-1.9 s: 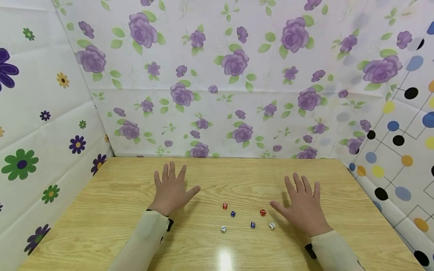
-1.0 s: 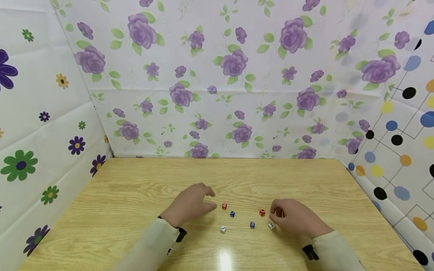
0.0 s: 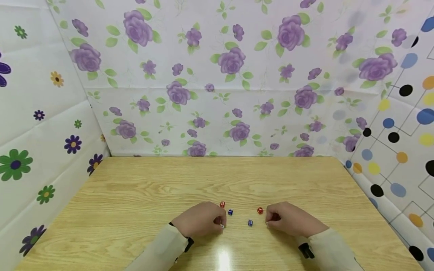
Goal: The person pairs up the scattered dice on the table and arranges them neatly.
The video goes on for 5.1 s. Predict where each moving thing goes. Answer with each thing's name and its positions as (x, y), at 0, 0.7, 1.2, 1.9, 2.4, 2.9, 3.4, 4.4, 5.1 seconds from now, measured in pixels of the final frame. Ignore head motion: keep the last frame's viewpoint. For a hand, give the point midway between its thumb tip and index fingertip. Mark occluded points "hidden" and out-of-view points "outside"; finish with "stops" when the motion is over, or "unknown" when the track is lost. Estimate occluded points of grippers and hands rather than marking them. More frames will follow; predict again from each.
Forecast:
white die: (222, 227) (222, 226) (222, 230) (225, 236) (226, 235) (225, 238) (228, 242) (229, 244) (233, 246)
white die: (267, 224) (267, 223) (265, 229) (262, 237) (260, 236) (260, 238) (257, 243) (251, 248) (243, 248)
left hand: (221, 226) (221, 226) (219, 230) (223, 236) (222, 236) (221, 234) (223, 240) (225, 242) (227, 244)
right hand: (263, 222) (264, 222) (263, 228) (258, 236) (255, 235) (256, 235) (254, 241) (249, 245) (242, 244)

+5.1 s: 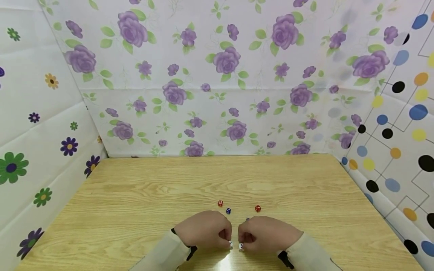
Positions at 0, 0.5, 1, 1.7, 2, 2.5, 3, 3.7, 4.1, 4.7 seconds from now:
blue die: (229, 211) (229, 211) (229, 211) (229, 211) (229, 211) (229, 211) (229, 211) (230, 220) (232, 225) (232, 225)
left hand: (225, 243) (226, 245) (228, 247) (228, 248) (228, 248) (228, 247) (225, 212) (226, 219) (228, 224) (229, 223)
right hand: (240, 242) (239, 244) (237, 247) (236, 247) (236, 247) (237, 246) (249, 217) (247, 221) stops

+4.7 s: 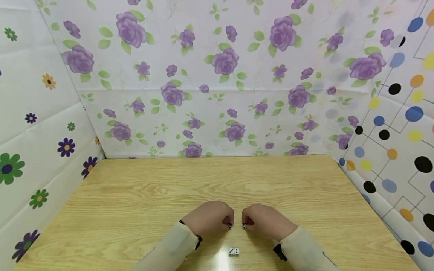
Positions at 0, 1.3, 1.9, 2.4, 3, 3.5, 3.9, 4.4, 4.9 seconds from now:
left hand: (228, 224) (226, 227) (227, 227) (224, 223) (220, 204) (218, 204) (217, 209) stops
right hand: (242, 224) (236, 227) (235, 227) (238, 222) (247, 205) (252, 208) (255, 210) (253, 211) (249, 213)

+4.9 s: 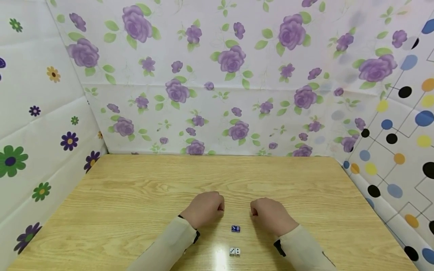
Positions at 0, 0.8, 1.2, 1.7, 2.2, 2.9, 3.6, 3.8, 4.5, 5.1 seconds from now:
red die: hidden hidden hidden hidden (223, 211) (233, 211) (236, 213) stops
red die: hidden hidden hidden hidden (253, 212) (247, 212) (244, 213) (244, 214) (241, 214) (240, 215)
left hand: (219, 210) (217, 209) (219, 208) (220, 209) (220, 208) (230, 208) (232, 211) stops
right hand: (251, 213) (251, 214) (252, 213) (253, 213) (249, 212) (247, 210) (243, 211) (243, 211) (241, 212) (239, 213)

